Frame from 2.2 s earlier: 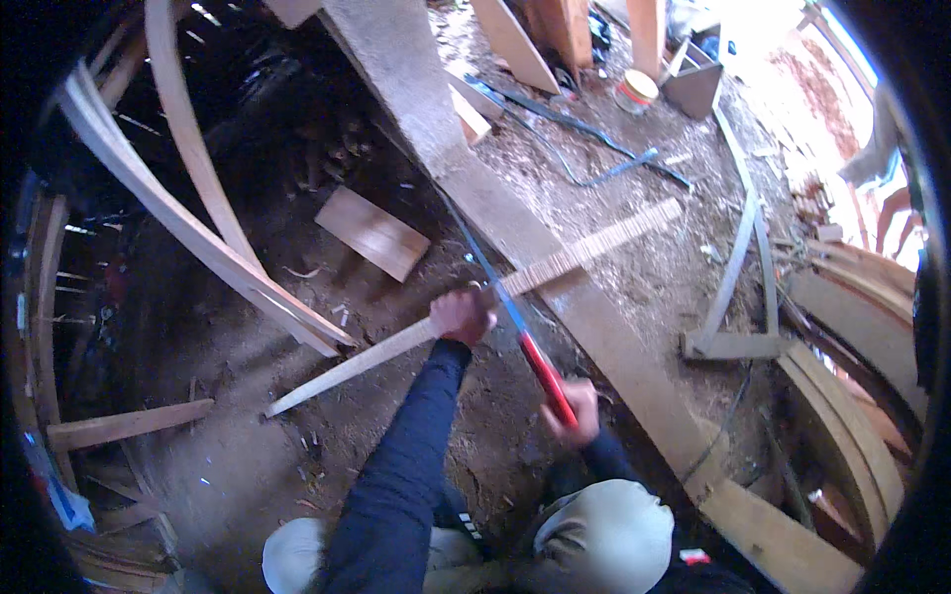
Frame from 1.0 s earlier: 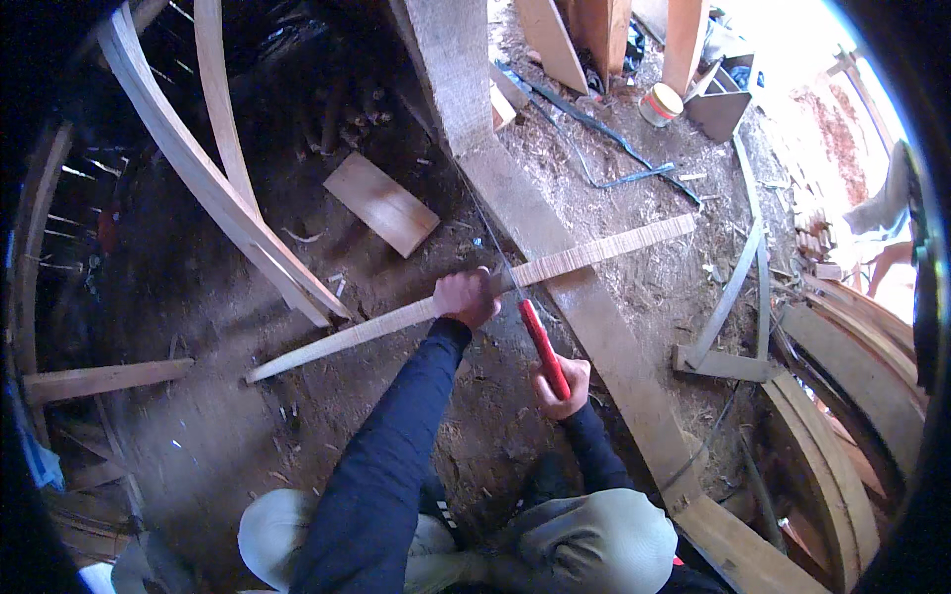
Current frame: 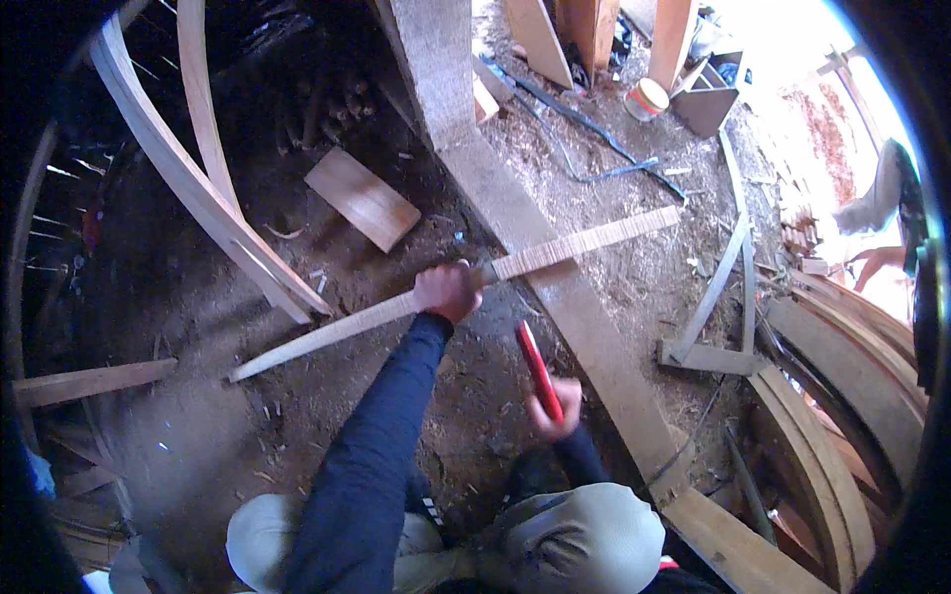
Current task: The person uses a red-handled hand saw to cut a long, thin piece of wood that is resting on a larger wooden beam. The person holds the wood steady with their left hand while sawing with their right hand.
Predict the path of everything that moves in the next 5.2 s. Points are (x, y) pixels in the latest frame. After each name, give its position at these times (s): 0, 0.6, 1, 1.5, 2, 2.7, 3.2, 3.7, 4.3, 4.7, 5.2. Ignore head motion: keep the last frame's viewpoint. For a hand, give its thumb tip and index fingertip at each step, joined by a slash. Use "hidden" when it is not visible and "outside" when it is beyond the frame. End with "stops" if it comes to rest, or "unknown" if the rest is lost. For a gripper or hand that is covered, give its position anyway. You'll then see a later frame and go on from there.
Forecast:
red-handled hand saw: (522, 325) (519, 314) (536, 367) (509, 312) (534, 356) (519, 321) (534, 351) (508, 289) (510, 296) (514, 329) (510, 328)
right hand: (532, 398)/(533, 395) (526, 387)/(529, 384) (534, 421)/(540, 421) (522, 397)/(528, 394) (537, 405)/(539, 403) (527, 400)/(535, 405) (534, 408)/(538, 407) (523, 372)/(531, 377) (525, 382)/(531, 383) (520, 397)/(524, 396) (519, 413)/(531, 413)

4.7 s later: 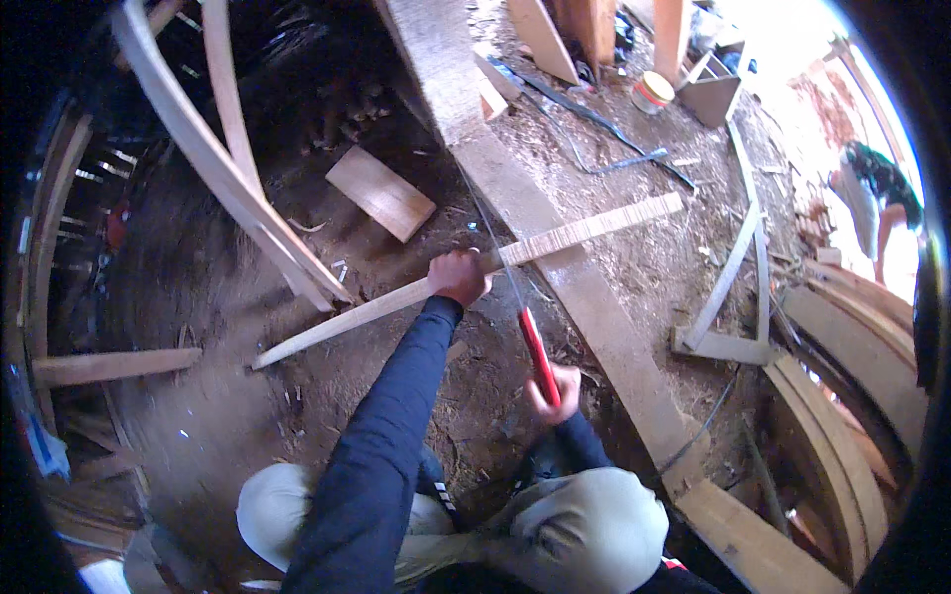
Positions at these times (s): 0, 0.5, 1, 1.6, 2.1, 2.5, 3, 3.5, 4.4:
red-handled hand saw: (525, 312) (520, 310) (522, 325) (520, 314) (528, 302) (512, 278) (551, 335) (532, 305) (524, 276)
left hand: (488, 274)/(474, 263) (482, 273)/(466, 266) (467, 264)/(455, 262) (479, 273)/(464, 263) (490, 275)/(474, 263) (484, 271)/(477, 268) (492, 275)/(483, 269) stops
right hand: (531, 379)/(535, 377) (530, 394)/(542, 394) (532, 396)/(545, 394) (531, 388)/(541, 385) (540, 387)/(550, 388) (532, 357)/(535, 355) (549, 387)/(553, 386) (540, 379)/(545, 380) (540, 355)/(545, 356)

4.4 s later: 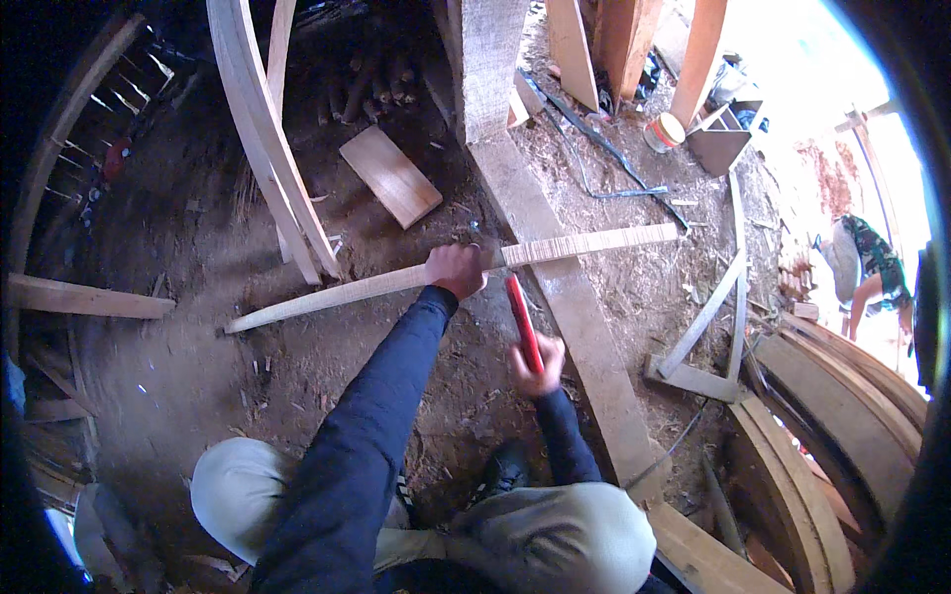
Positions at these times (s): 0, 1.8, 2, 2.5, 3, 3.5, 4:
red-handled hand saw: (511, 278) (520, 317) (527, 337) (505, 273) (519, 315) (518, 315) (505, 272)
right hand: (516, 356)/(521, 358) (516, 372)/(519, 372) (519, 389)/(523, 388) (506, 361)/(514, 362) (513, 378)/(519, 375) (516, 386)/(517, 383) (508, 353)/(514, 356)

